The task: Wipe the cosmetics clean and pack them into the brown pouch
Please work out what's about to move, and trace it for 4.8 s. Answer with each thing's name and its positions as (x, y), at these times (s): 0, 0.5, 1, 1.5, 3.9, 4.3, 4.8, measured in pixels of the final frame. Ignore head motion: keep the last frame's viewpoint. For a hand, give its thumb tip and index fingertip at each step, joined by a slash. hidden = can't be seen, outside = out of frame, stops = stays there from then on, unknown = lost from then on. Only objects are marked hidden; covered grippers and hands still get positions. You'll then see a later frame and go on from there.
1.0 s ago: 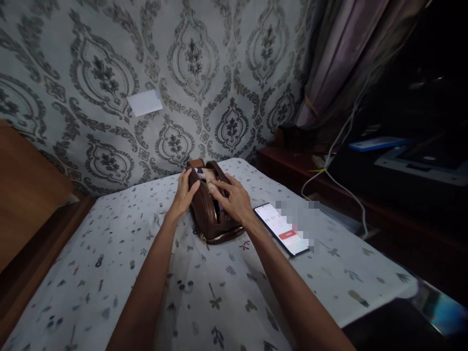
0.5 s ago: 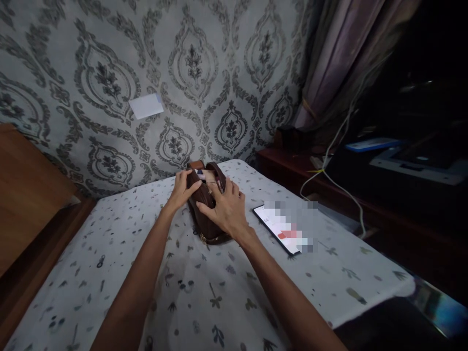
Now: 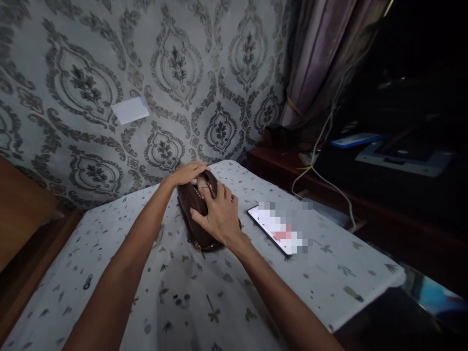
left hand: (205, 167)/(210, 171) (202, 162)/(206, 171) (188, 159)/(188, 159) unknown
right hand: (193, 208)/(202, 183) (193, 208)/(202, 181) (194, 208)/(202, 186) (194, 208)/(202, 187) (196, 206)/(213, 179) (199, 216)/(227, 187) (212, 220)/(220, 196)

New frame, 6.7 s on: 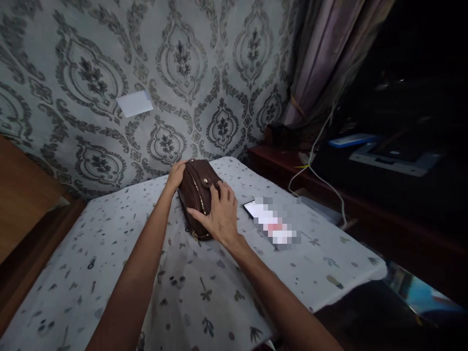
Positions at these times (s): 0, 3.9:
left hand: (183, 164)/(189, 162) (198, 158)/(195, 157)

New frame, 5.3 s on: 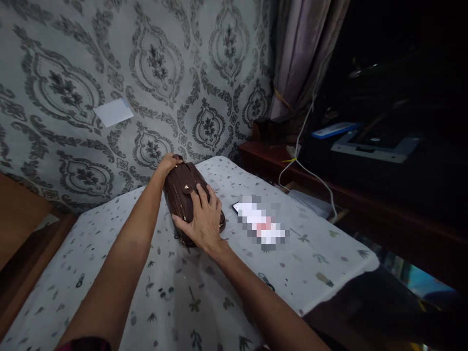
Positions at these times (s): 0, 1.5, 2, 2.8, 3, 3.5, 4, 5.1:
left hand: (182, 162)/(178, 162) (168, 166)/(169, 167) (163, 162)/(166, 164) (164, 164)/(169, 165) (166, 163)/(170, 164) (185, 163)/(181, 162) (184, 159)/(179, 161) (170, 168)/(165, 171)

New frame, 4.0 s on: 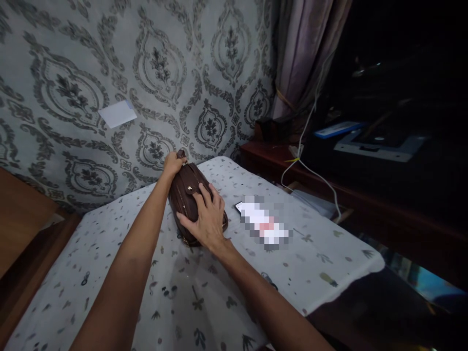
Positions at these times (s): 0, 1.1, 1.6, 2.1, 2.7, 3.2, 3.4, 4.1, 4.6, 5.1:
left hand: (186, 159)/(182, 161) (172, 168)/(168, 171) (171, 166)/(170, 170) (176, 172)/(170, 171) (176, 181)/(171, 171) (192, 190)/(188, 176) (191, 189)/(187, 176) (192, 188)/(188, 175) (191, 187)/(188, 176) (185, 186)/(187, 177)
right hand: (179, 212)/(190, 193) (180, 211)/(192, 193) (179, 211)/(191, 194) (181, 209)/(192, 192) (181, 209)/(194, 190) (204, 200)/(201, 186) (207, 198)/(201, 184) (200, 199)/(209, 185) (195, 204)/(197, 188) (198, 202)/(197, 188)

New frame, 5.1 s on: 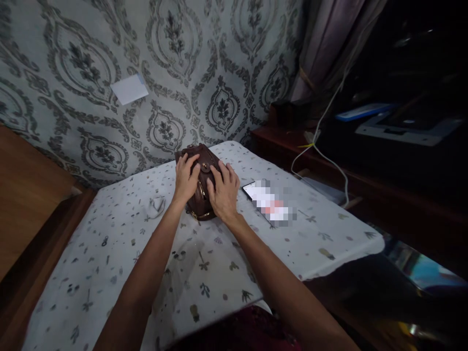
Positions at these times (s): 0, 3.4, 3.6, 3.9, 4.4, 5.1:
right hand: (209, 179)/(208, 167) (192, 191)/(207, 169) stops

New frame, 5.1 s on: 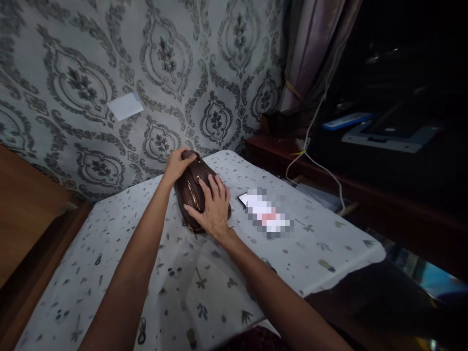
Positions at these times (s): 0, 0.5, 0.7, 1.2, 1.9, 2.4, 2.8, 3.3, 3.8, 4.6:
right hand: (186, 203)/(199, 179) (187, 203)/(193, 184) (186, 203)/(193, 185) (186, 203)/(193, 185) (196, 198)/(202, 180) (209, 204)/(212, 199) (207, 203)/(211, 193) (199, 193)/(203, 178) (196, 196)/(201, 179) (189, 206)/(192, 188)

